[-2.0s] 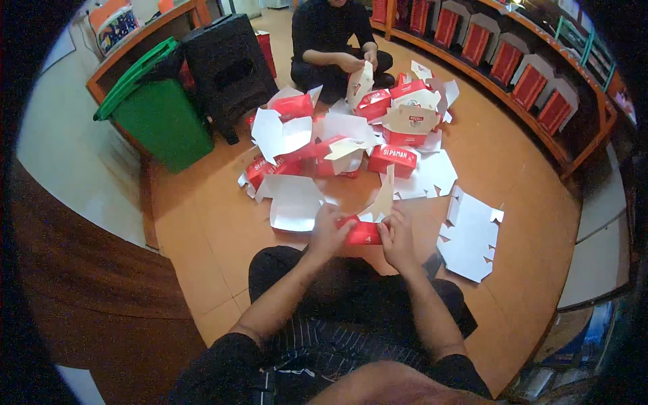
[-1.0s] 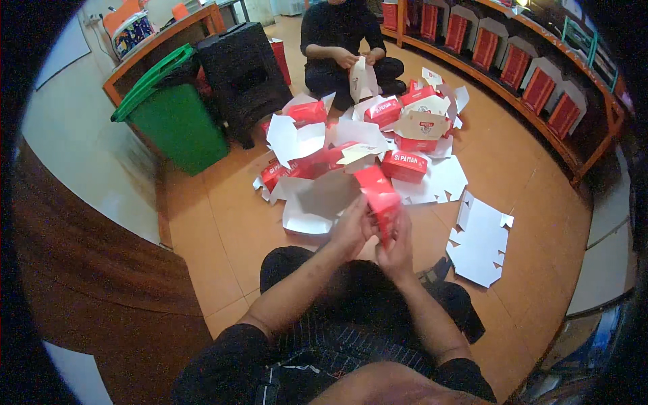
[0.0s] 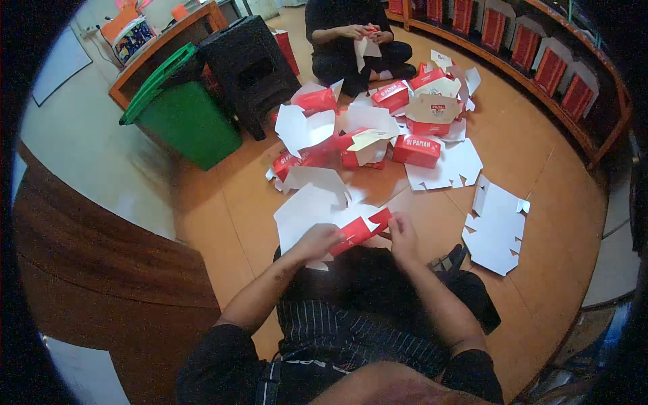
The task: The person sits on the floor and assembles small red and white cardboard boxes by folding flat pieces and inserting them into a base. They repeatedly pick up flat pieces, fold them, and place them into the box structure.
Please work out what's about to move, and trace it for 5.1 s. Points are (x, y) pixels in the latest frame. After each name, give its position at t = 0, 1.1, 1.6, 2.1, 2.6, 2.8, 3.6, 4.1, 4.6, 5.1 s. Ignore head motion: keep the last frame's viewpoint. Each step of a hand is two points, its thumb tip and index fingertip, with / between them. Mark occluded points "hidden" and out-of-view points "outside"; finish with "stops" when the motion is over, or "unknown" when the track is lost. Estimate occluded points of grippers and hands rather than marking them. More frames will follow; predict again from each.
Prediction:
red and white cardboard box: (344, 225) (343, 227) (347, 235) (345, 237) (364, 227) (362, 231) (360, 233) (365, 226) (358, 206) (364, 242)
left hand: (342, 239)/(340, 242) (354, 243)/(352, 246) (358, 244)/(358, 250) (359, 251)/(358, 254) (339, 227)/(339, 212) (339, 221)/(340, 207) (355, 240)/(353, 235) (355, 242)/(358, 237) (335, 217)/(326, 206) (330, 218)/(336, 209)
right hand: (386, 220)/(386, 222) (369, 238)/(373, 234) (371, 245)/(374, 240) (366, 258)/(370, 249) (382, 234)/(382, 229) (377, 235)/(379, 234) (372, 244)/(378, 243) (371, 243)/(376, 240) (373, 232)/(383, 210) (385, 230)/(383, 215)

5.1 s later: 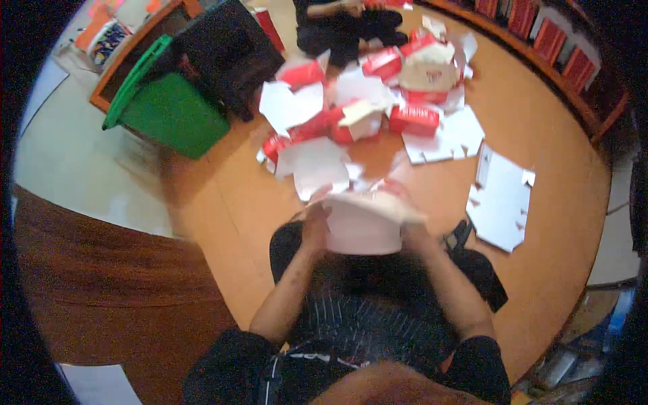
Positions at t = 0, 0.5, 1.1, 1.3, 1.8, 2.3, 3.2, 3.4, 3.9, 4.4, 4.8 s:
red and white cardboard box: (362, 221) (361, 223) (358, 207) (358, 191) (326, 109) stops
red and white cardboard box: (500, 199) (500, 199) (500, 199) (500, 199) (500, 199) (500, 199) (496, 199) (510, 190) (381, 213) (365, 220) (359, 226)
left hand: (323, 201)/(330, 190) (338, 216)/(339, 210) (327, 196)/(320, 188) (319, 183)/(319, 180) (289, 175)/(302, 171) (305, 181)/(316, 180) (312, 182)/(320, 186) (314, 184)/(318, 184) (387, 234)/(377, 223) (362, 224)/(366, 231) (365, 228)/(366, 230)
right hand: (384, 209)/(381, 192) (392, 211)/(378, 208) (390, 206)/(391, 193) (387, 206)/(397, 186) (385, 141)/(384, 136) (471, 209)/(481, 192) (493, 176)/(494, 172) (507, 174)/(507, 171) (410, 215)/(405, 208) (403, 206)/(407, 191) (383, 215)/(386, 213)

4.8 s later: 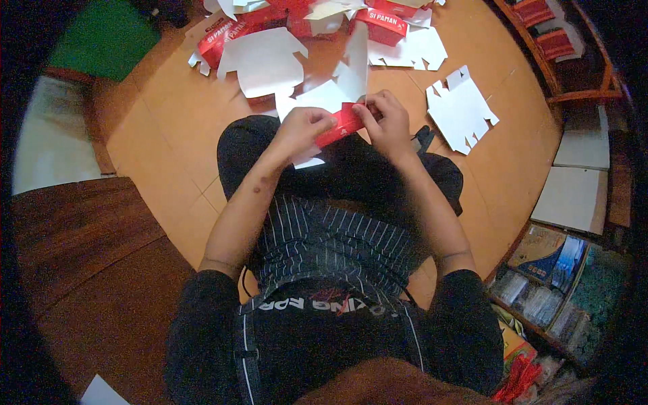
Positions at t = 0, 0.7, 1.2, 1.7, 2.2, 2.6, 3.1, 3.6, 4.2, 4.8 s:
red and white cardboard box: (334, 116) (358, 89) (356, 95) (351, 65) (348, 97) (316, 96) (315, 102) (317, 99) (342, 95) (344, 95)
left hand: (335, 122)/(333, 125) (308, 90)/(312, 89) (337, 97)/(330, 95) (362, 99)/(350, 87) (340, 167)/(358, 107) (311, 127)/(306, 131) (318, 120)/(312, 122) (318, 112)/(316, 109) (304, 93)/(304, 85) (326, 112)/(320, 110)
right hand: (360, 107)/(363, 106) (375, 90)/(379, 86) (366, 103)/(369, 99) (382, 98)/(400, 67) (375, 104)/(381, 77) (357, 102)/(351, 93) (351, 103)/(354, 99) (337, 118)/(339, 112) (354, 105)/(356, 102) (348, 117)/(347, 116)

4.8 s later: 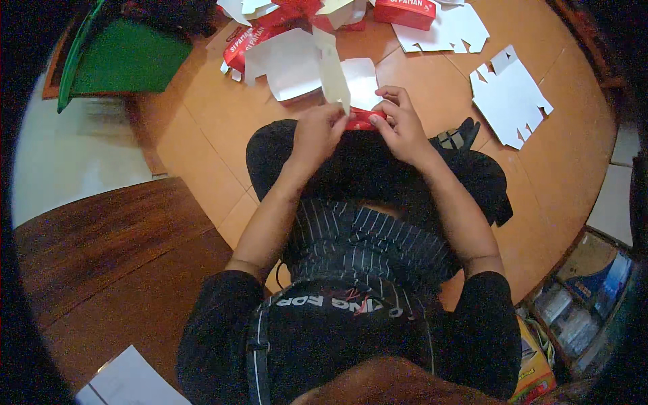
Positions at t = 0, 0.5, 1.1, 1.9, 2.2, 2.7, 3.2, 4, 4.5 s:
red and white cardboard box: (352, 99) (349, 87) (359, 123) outside hidden hidden hidden hidden hidden
flat white cardboard box blank: (510, 98) (510, 98) (510, 98) (510, 98) (510, 98) (512, 86) (509, 90) (507, 79) (419, 158)
left hand: (347, 113)/(343, 112) (332, 106)/(309, 86) (336, 125)/(336, 101) (294, 82)/(308, 75) (302, 82)/(317, 79) (307, 87)/(319, 89) (308, 86)/(318, 87) (317, 93)/(311, 81) (373, 162)/(369, 151)
right hand: (372, 117)/(372, 115) (367, 115)/(370, 110) (412, 87)/(393, 74) outside (466, 64)/(470, 62) (469, 94)/(478, 81) (480, 118)/(483, 92) (520, 91)/(518, 88) (505, 164)/(522, 151)

